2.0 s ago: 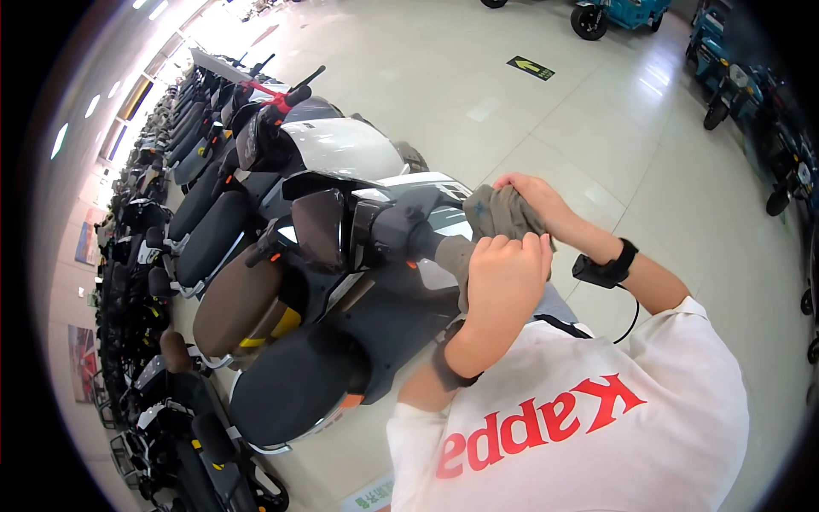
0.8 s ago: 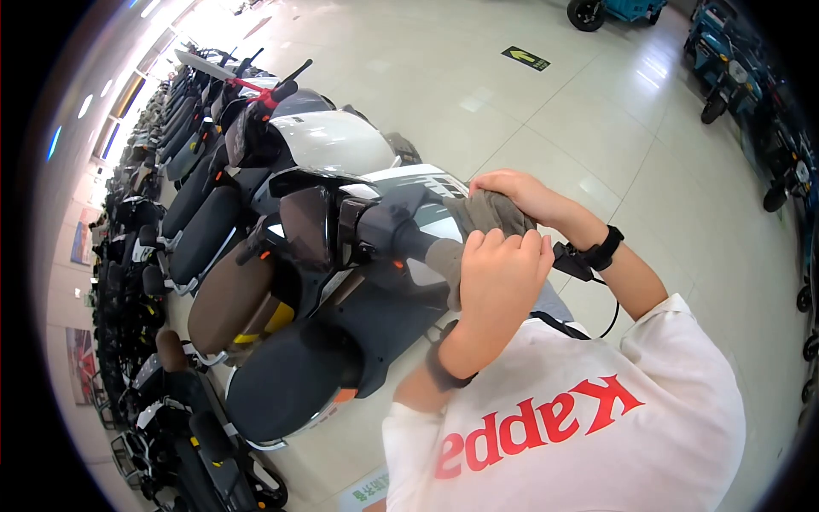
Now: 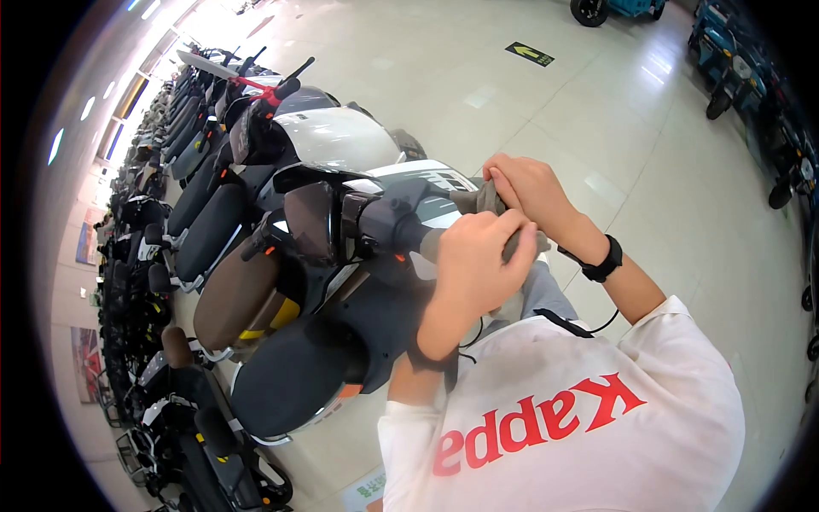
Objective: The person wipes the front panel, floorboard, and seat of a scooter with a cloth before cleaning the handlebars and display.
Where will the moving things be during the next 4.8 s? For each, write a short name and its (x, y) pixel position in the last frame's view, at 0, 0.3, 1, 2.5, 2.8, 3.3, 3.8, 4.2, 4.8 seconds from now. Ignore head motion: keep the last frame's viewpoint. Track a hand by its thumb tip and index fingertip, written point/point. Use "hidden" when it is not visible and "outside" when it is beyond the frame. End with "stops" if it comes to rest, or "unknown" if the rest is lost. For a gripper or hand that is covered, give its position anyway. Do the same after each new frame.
gray-brown cleaning cloth: (490, 205) (497, 226) (502, 228) (502, 224) (508, 212) (511, 222) (504, 220) (510, 217) (502, 213)
left hand: (525, 228)/(521, 231) (510, 262)/(513, 246) (499, 270)/(515, 259) (529, 313)/(533, 271) (522, 290)/(541, 264) (509, 264)/(507, 226) (505, 261)/(510, 242) (504, 248)/(511, 232) (495, 241)/(498, 221)
right hand: (496, 168)/(493, 171) (489, 171)/(488, 179) (502, 179)/(485, 188) (515, 189)/(495, 193) (518, 182)/(512, 156) (484, 182)/(489, 192) (501, 165)/(484, 183) (501, 163)/(484, 182) (502, 173)/(496, 172)

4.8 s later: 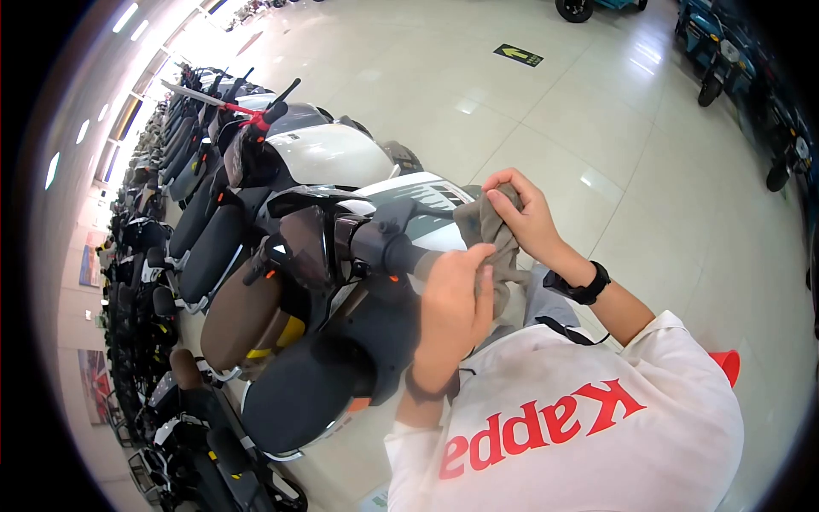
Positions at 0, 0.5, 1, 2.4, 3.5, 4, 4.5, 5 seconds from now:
gray-brown cleaning cloth: (491, 233) (473, 256) (486, 264) (465, 237) (467, 269) (472, 268) (475, 253) (480, 247)
left hand: (485, 264)/(486, 244) (464, 256)/(461, 238) (460, 259)/(458, 239) (439, 256)/(444, 241) stops
right hand: (490, 191)/(485, 190) (443, 177)/(436, 136) (424, 220)/(447, 210) (458, 172)/(435, 146) (434, 226)/(448, 209) (463, 231)/(462, 211) (489, 220)/(492, 187) (517, 225)/(513, 195)

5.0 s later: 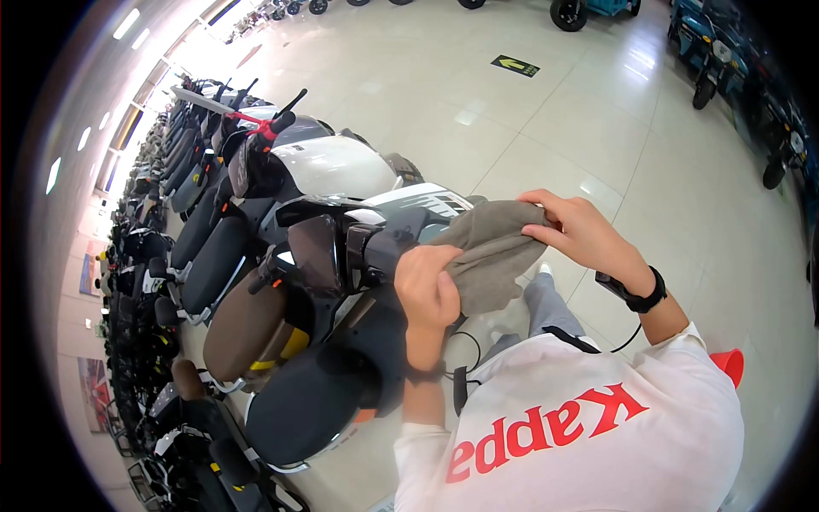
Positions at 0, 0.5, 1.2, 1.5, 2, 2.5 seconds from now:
gray-brown cleaning cloth: (491, 251) (492, 248) (491, 253) (484, 258) (477, 247) (473, 232)
right hand: (526, 228)/(522, 200) (538, 205)/(527, 171) (485, 225)/(486, 229) (485, 220)/(479, 215) (503, 206)/(491, 184) (490, 204)/(487, 187)

